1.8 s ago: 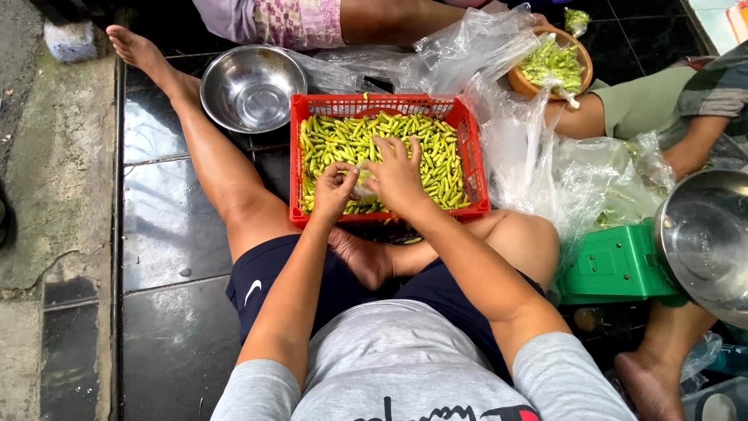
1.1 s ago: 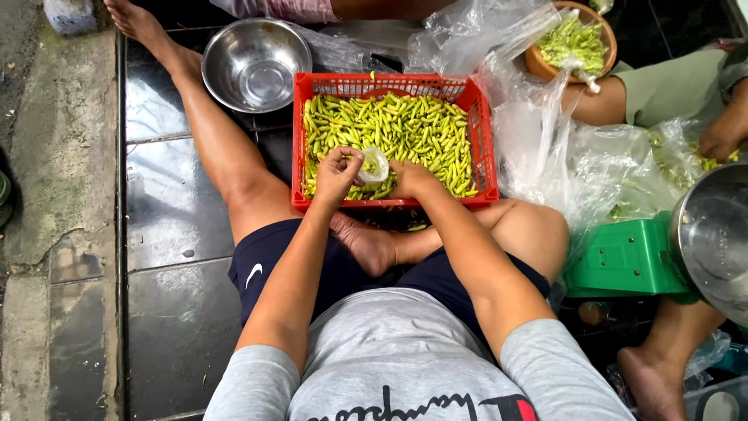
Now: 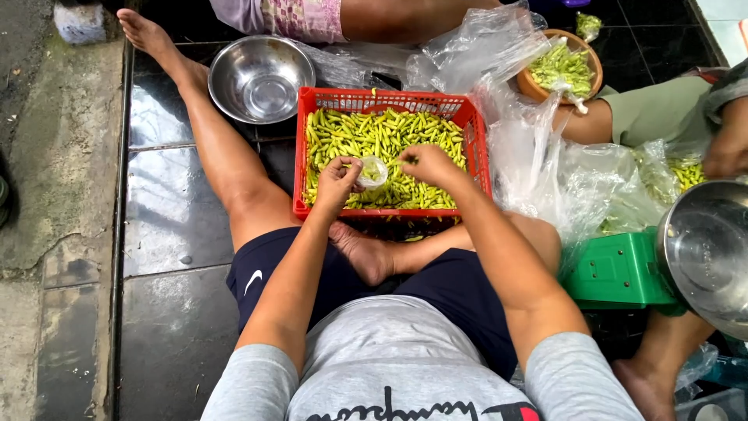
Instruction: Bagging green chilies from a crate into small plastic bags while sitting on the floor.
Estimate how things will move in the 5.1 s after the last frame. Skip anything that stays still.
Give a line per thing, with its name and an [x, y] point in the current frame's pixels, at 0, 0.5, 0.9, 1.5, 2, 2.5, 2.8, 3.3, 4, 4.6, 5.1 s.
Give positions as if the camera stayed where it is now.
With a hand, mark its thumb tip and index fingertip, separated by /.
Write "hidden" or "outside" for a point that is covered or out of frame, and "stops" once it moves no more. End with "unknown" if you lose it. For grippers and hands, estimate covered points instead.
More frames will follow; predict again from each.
pinch of green chilies: [404, 161] [371, 156] [367, 154] hidden hidden hidden hidden hidden hidden hidden hidden
right hand: [403, 173]/[399, 164] [374, 160]/[370, 152] [371, 159]/[368, 149] [424, 184]/[448, 161] [410, 195]/[436, 174] [402, 194]/[407, 184] [405, 190]/[399, 181] [386, 170]/[382, 160] [379, 165]/[361, 156] [375, 154]/[368, 141] [369, 171]/[377, 159]

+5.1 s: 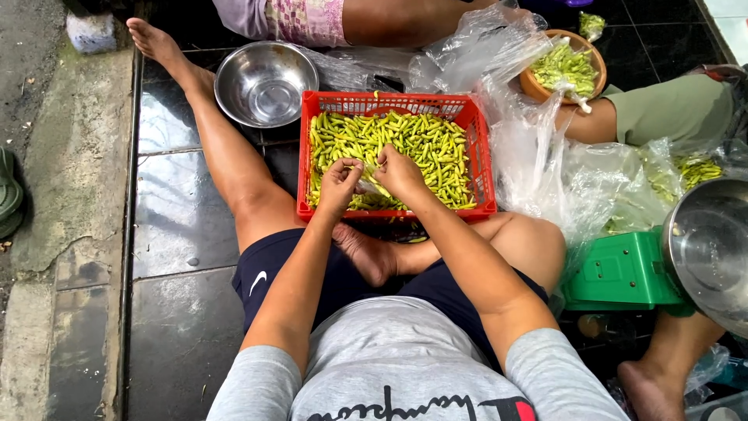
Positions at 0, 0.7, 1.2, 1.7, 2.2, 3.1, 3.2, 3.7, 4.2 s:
small clear plastic bag: [369, 184] [373, 175] [373, 173] [375, 174] [376, 168] [373, 173] [371, 173] [372, 162] [361, 149]
left hand: [361, 165]/[360, 163] [361, 166]/[360, 163] [360, 165]/[359, 163] [362, 165]/[360, 162] [363, 156]/[361, 154] [359, 155]/[360, 155] [357, 154]/[358, 155] [351, 135]/[355, 138] [348, 118]/[350, 118]
right hand: [372, 174]/[379, 163] [386, 151]/[386, 143] [388, 212]/[394, 174] [395, 202]/[392, 188] [401, 159]/[403, 145] [379, 149]/[372, 137] [383, 151]/[381, 140] [389, 140]/[390, 120] [400, 154]/[401, 141]

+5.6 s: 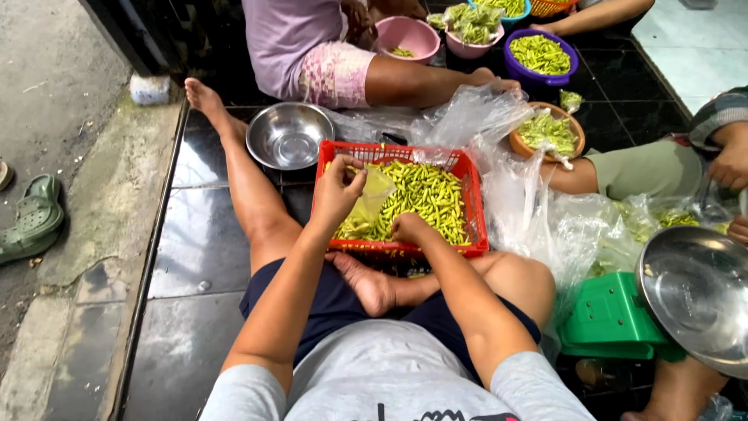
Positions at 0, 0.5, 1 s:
pinch of green chilies: hidden [402, 161] [369, 174]
right hand: [393, 234]/[391, 232] [400, 169]/[406, 157] [375, 182]/[369, 165]

